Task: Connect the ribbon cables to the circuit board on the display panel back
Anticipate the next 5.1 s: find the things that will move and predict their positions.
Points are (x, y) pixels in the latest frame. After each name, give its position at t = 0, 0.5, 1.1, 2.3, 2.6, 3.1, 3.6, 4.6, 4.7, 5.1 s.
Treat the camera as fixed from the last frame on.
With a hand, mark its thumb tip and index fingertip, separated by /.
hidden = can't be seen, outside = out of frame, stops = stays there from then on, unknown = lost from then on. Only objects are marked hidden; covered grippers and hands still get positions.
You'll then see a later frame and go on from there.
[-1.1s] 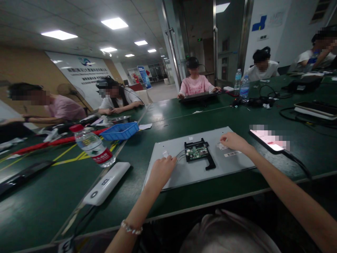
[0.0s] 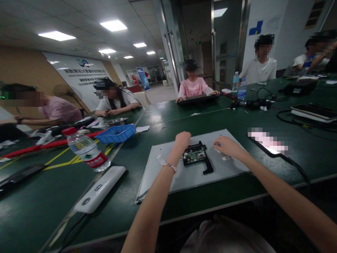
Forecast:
short white tape strip: (218, 150) (217, 150) (216, 150) (225, 149) stops
left hand: (187, 139)/(189, 140) (191, 141)/(189, 139) (194, 149)/(193, 148) (192, 150)/(191, 146) (192, 150)/(191, 146) (192, 150)/(192, 144) (192, 150)/(191, 141) (181, 149)/(183, 148) stops
right hand: (215, 146)/(214, 146) (215, 148)/(213, 146) (219, 148)/(215, 148) (190, 143)/(187, 143) (191, 143)/(189, 146) (191, 142)/(187, 142) (192, 141)/(190, 143) (191, 146)/(188, 146) stops

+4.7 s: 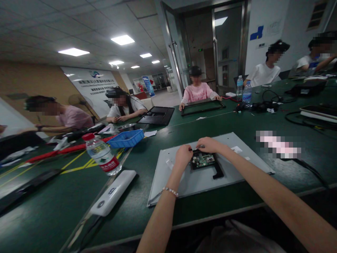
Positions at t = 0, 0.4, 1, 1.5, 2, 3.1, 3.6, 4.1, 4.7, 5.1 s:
short white tape strip: (236, 150) (236, 150) (236, 150) (236, 150) (236, 150) (228, 152) (218, 156) stops
left hand: (190, 152)/(192, 151) (190, 152)/(192, 151) (190, 150)/(192, 151) (190, 150)/(193, 151) (190, 149)/(191, 150) (215, 164)/(217, 152) (211, 165)/(217, 156) (211, 164)/(218, 150) (211, 164)/(219, 155) (211, 164)/(218, 157)
right hand: (200, 149)/(196, 149) (199, 149)/(196, 150) (197, 150)/(194, 151) (198, 150)/(195, 151) (197, 147)/(196, 148) (226, 149)/(225, 148) (220, 155)/(219, 154) stops

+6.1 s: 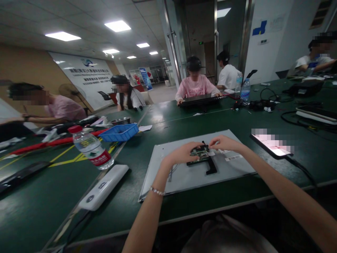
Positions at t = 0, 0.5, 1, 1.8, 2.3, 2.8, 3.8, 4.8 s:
long white tape strip: (165, 162) (166, 162) (171, 162) (179, 169) (180, 169) (180, 169) (180, 169) (169, 159)
short white tape strip: (212, 153) (211, 153) (211, 154) (212, 154) (212, 154) (212, 153) (215, 150) (221, 150)
left hand: (199, 158)/(205, 145) (164, 157)/(164, 149) (164, 152)/(166, 151) (179, 169)/(177, 166) (189, 145)/(191, 142) (190, 143)/(192, 143) (183, 144)/(183, 143) (163, 155)/(169, 155)
right hand: (211, 148)/(210, 149) (209, 150)/(207, 151) (208, 149)/(206, 151) (212, 146)/(211, 147) (215, 149)/(213, 149) (215, 153)/(213, 153) (216, 149)/(215, 150) (221, 147)/(220, 148)

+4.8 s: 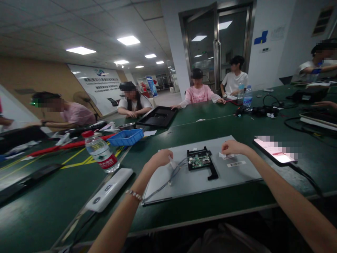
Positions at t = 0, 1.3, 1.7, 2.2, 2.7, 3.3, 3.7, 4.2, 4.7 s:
left hand: (166, 160)/(172, 160) (199, 153)/(198, 149) (198, 153)/(198, 150) (193, 151)/(194, 147) (189, 153)/(191, 149) stops
right hand: (224, 153)/(223, 154) (222, 157)/(219, 156) (222, 157)/(220, 156) (220, 155)/(219, 155) (212, 148)/(210, 146) (195, 150)/(195, 151) (197, 150)/(196, 152) (194, 151)/(195, 152) (194, 148)/(195, 150)

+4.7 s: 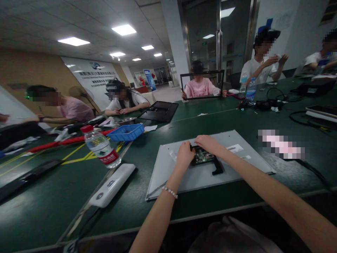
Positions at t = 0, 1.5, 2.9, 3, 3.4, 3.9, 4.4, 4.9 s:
short white tape strip: (235, 148) (228, 151) (218, 152) (217, 153) stops
left hand: (192, 149)/(191, 146) (195, 145)/(198, 141) (213, 158)/(215, 148) (214, 158)/(216, 150) (214, 158)/(218, 151) (214, 158)/(217, 156) (213, 157)/(217, 153) (213, 158)/(217, 152)
right hand: (197, 143)/(197, 145) (225, 146)/(221, 143) (219, 150)/(217, 150) (218, 152)/(215, 151) (218, 153)/(215, 150) (217, 155)/(215, 154) (220, 151)/(216, 151) (218, 154)/(216, 153)

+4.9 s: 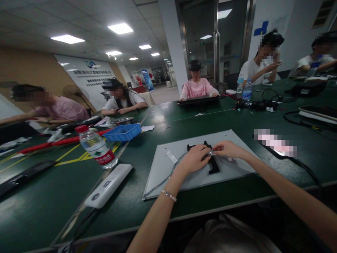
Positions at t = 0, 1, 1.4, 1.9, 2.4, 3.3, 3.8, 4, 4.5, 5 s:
left hand: (210, 157)/(213, 151) (210, 156)/(212, 151) (210, 157)/(213, 151) (209, 155)/(211, 150) (191, 144)/(192, 139) (169, 153)/(172, 151) (167, 152)/(172, 151) (167, 152)/(172, 151) (168, 150)/(170, 149) (171, 152)/(173, 152)
right hand: (215, 153)/(212, 153) (215, 155)/(213, 153) (216, 156)/(212, 153) (216, 152)/(213, 151) (215, 153)/(213, 152) (218, 151)/(215, 151) (217, 150)/(214, 152) (216, 150)/(214, 152) (215, 150)/(212, 152) (212, 147)/(208, 147)

